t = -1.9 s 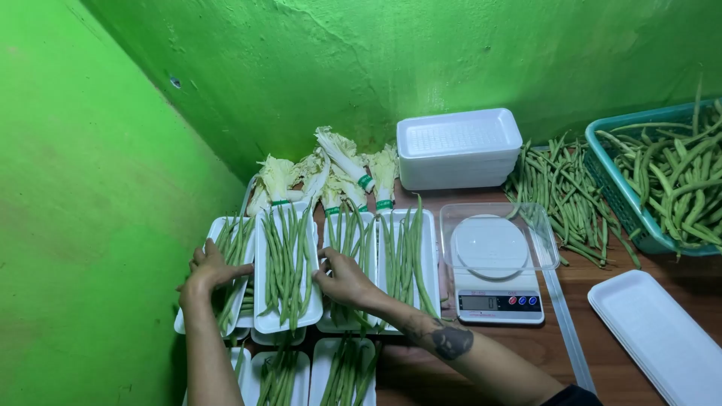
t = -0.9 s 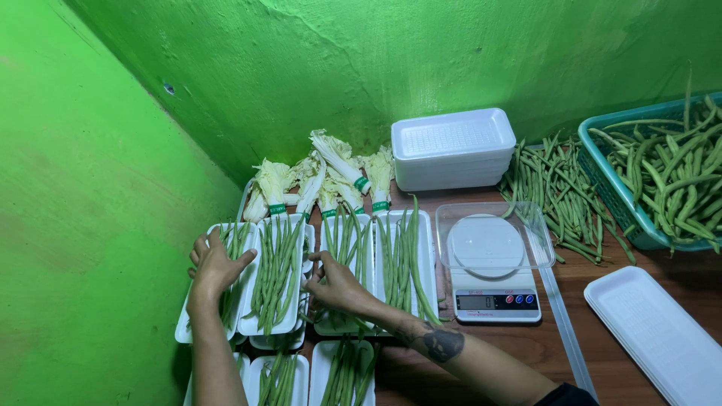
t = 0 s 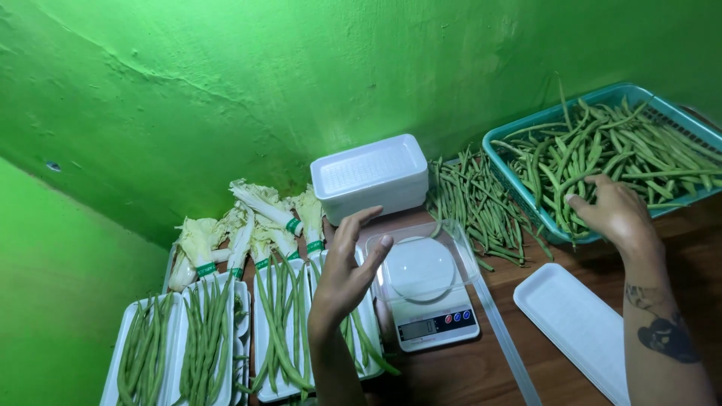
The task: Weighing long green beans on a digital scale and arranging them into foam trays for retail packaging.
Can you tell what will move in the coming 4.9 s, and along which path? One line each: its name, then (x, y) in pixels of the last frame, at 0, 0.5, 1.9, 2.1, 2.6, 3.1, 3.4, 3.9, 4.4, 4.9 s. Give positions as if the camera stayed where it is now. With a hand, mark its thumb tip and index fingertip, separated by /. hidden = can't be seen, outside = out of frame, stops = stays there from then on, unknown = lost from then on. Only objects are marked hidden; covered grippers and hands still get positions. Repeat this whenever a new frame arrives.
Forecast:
green bean: hidden hidden (400, 212) (409, 212) (432, 232) stops
green bean: hidden hidden hidden hidden hidden hidden (575, 151) (457, 273) (501, 213) (442, 235)
left hand: (388, 238)/(382, 208) (411, 248)/(405, 219) (418, 238)/(411, 222) (426, 240)/(426, 230) (340, 240)/(341, 231) (375, 236)/(382, 229) (398, 240)/(404, 232) (470, 263)/(479, 250) (443, 268)/(445, 265) (371, 246)/(372, 231)
right hand: (570, 196)/(590, 180) (552, 203)/(576, 207) (432, 265)/(437, 243) (432, 267)/(437, 245) (463, 250)/(454, 241) (544, 205)/(548, 192) (603, 167)/(596, 157) (460, 247)/(475, 254) (558, 192)/(560, 195) (489, 256)/(485, 248)

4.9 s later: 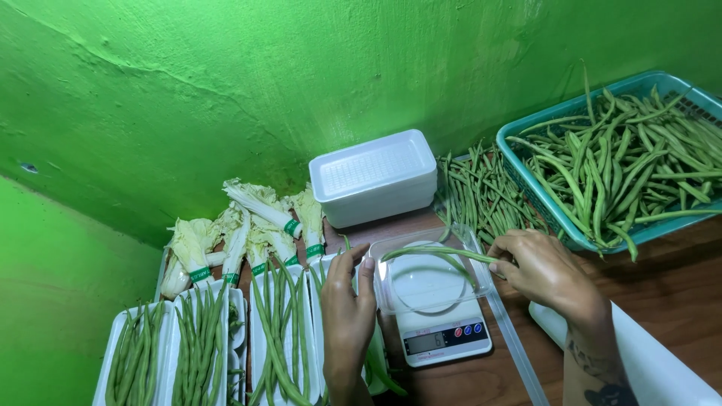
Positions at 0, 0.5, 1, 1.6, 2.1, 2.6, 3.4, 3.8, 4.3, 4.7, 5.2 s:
green bean: hidden hidden (623, 173) (483, 287) (514, 243) (428, 243) (441, 250) stops
green bean: hidden hidden hidden hidden hidden hidden hidden (594, 161) (559, 170) (375, 249) (419, 268)
left hand: (367, 261)/(368, 245) (372, 261)/(374, 244) (378, 263)/(377, 246) (481, 293)/(493, 279) (441, 289)/(447, 284) (382, 263)/(386, 250) (378, 268)/(372, 249) (385, 268)/(379, 248) (439, 278)/(442, 257) (445, 276)/(447, 263) (374, 268)/(373, 260)
right hand: (494, 267)/(489, 258) (564, 217)/(567, 194) (648, 166)/(671, 157) (489, 275)/(504, 266) (582, 196)/(642, 174) (455, 256)/(449, 240) (575, 212)/(581, 181) (599, 197)/(607, 179) (529, 214)/(527, 199) (450, 280)/(449, 262) (506, 288)/(488, 264)

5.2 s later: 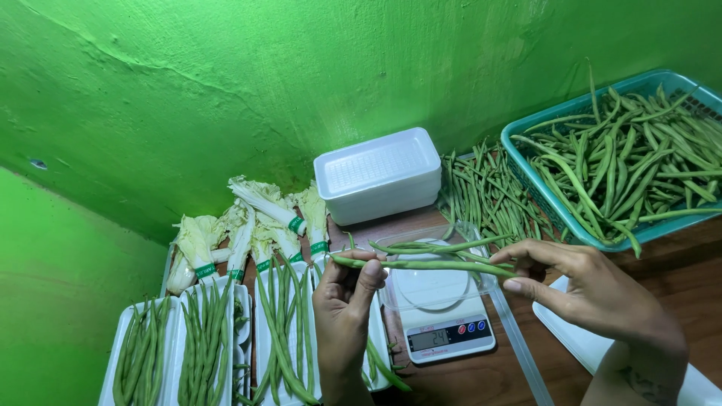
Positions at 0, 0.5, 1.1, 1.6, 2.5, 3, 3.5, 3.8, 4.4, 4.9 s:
green bean: (423, 265) (432, 253) (445, 254) hidden hidden hidden hidden hidden hidden hidden
green bean: hidden hidden (574, 183) (492, 247) (437, 263) (441, 266) (441, 266) (441, 266) (441, 266) hidden
green bean: hidden hidden hidden hidden hidden hidden (582, 173) (531, 213) (472, 276) (450, 265)
left hand: (377, 266)/(376, 258) (353, 256)/(346, 236) (379, 259)/(380, 244) (443, 272)/(448, 247) (391, 269)/(390, 252) (389, 263)/(383, 243) (397, 267)/(393, 246) (416, 270)/(415, 245) (467, 293)/(472, 289) (399, 276)/(404, 267)
right hand: (507, 287)/(490, 263) (483, 246)/(475, 246) (595, 215)/(590, 202) (535, 233)/(536, 227) (482, 281)/(473, 267) (525, 213)/(528, 193) (595, 192)/(599, 184) (558, 215)/(555, 207) (500, 247)/(494, 233) (493, 296)/(482, 272)

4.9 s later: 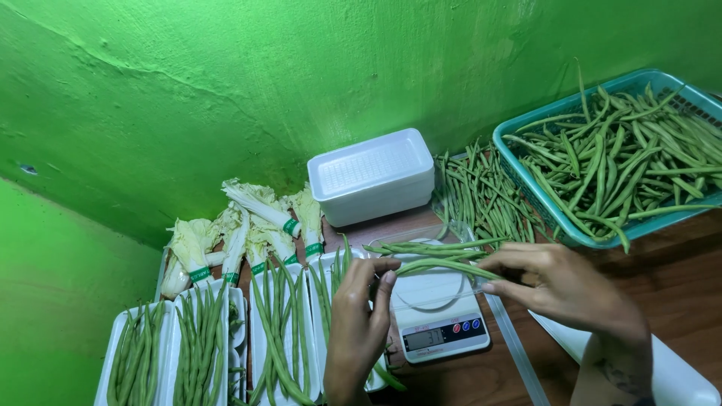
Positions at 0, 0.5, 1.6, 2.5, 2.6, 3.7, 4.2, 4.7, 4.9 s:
white digital scale: (437, 311) (437, 311) (429, 297) stops
clear plastic container: (431, 268) (430, 266) (424, 253) stops
green bean: hidden hidden hidden (502, 237) (475, 262) (429, 257) (431, 253) hidden hidden
green bean: hidden hidden hidden hidden hidden hidden hidden (601, 216) (661, 189)
left hand: (393, 275)/(398, 267) (375, 266)/(377, 248) (380, 267)/(383, 248) (423, 274)/(423, 252) (439, 280)/(437, 256) (374, 277)/(378, 269) (366, 277)/(364, 262) (379, 277)/(378, 264) (379, 273)/(380, 261)
right hand: (487, 295)/(475, 271) (468, 265)/(465, 227) (451, 323)/(455, 314) (511, 238)/(515, 235) (484, 256)/(490, 252) (485, 252)/(484, 248) (487, 223)/(486, 210) (614, 225)/(603, 212) (656, 184)/(649, 167)

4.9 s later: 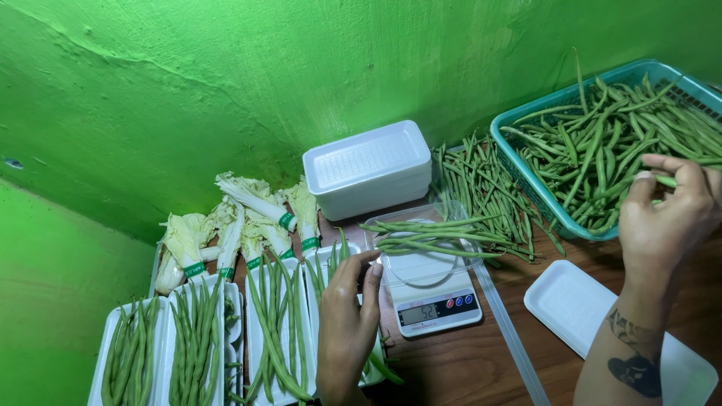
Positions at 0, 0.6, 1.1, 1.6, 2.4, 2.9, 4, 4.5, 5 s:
green bean: (660, 179) (471, 216) (427, 318) (465, 282) (453, 278) (425, 258) (443, 261) (428, 263) (428, 263)
left hand: (378, 266)/(379, 254) (410, 262)/(426, 252) (425, 274)/(440, 261) (458, 296)/(470, 290) (451, 292)/(462, 275) (420, 282)/(426, 263) (412, 279)/(421, 267) (380, 265)/(378, 250) (385, 268)/(384, 253)
right hand: (655, 174)/(649, 158) (540, 241)/(534, 243) (453, 263)/(438, 247) (508, 217)/(492, 219) (460, 266)/(458, 254) (537, 228)/(516, 207) (456, 266)/(444, 249) (479, 210)/(477, 194) (581, 240)/(586, 222)

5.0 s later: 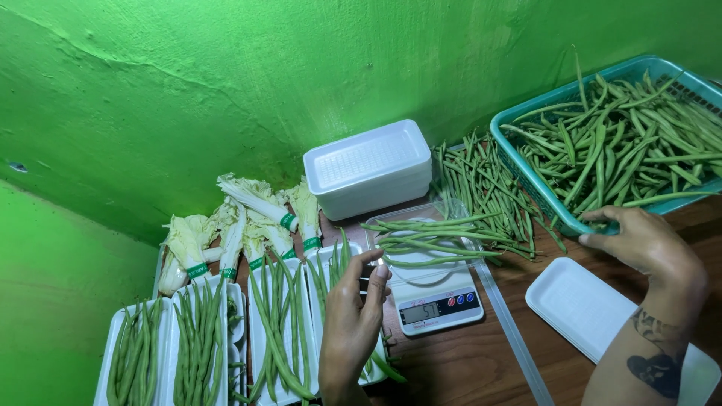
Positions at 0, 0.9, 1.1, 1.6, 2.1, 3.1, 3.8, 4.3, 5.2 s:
empty white foam tray: (367, 157) (367, 157) (367, 157) (367, 157) (367, 157) (367, 157) (360, 154) (325, 254) (346, 267)
green bean: (598, 224) (454, 284) (433, 268) (431, 247) hidden hidden hidden hidden hidden
bunch of green beans: hidden hidden hidden hidden (428, 241) (428, 241) (428, 241) (428, 241) (433, 191)
left hand: (384, 268)/(383, 252) (463, 290)/(465, 285) (445, 284)/(444, 283) (333, 258)/(334, 249) (354, 257)/(360, 248) (356, 253)/(362, 245) (373, 244)/(364, 230) (302, 262)/(308, 269) (321, 256)/(331, 258)
right hand: (581, 238)/(586, 220) (470, 233)/(461, 235) (452, 259)/(445, 211) (464, 243)/(464, 242) (535, 196)/(531, 183) (403, 180)/(390, 168) (390, 166)/(390, 158) (408, 216)/(404, 204) (457, 219)/(448, 205)

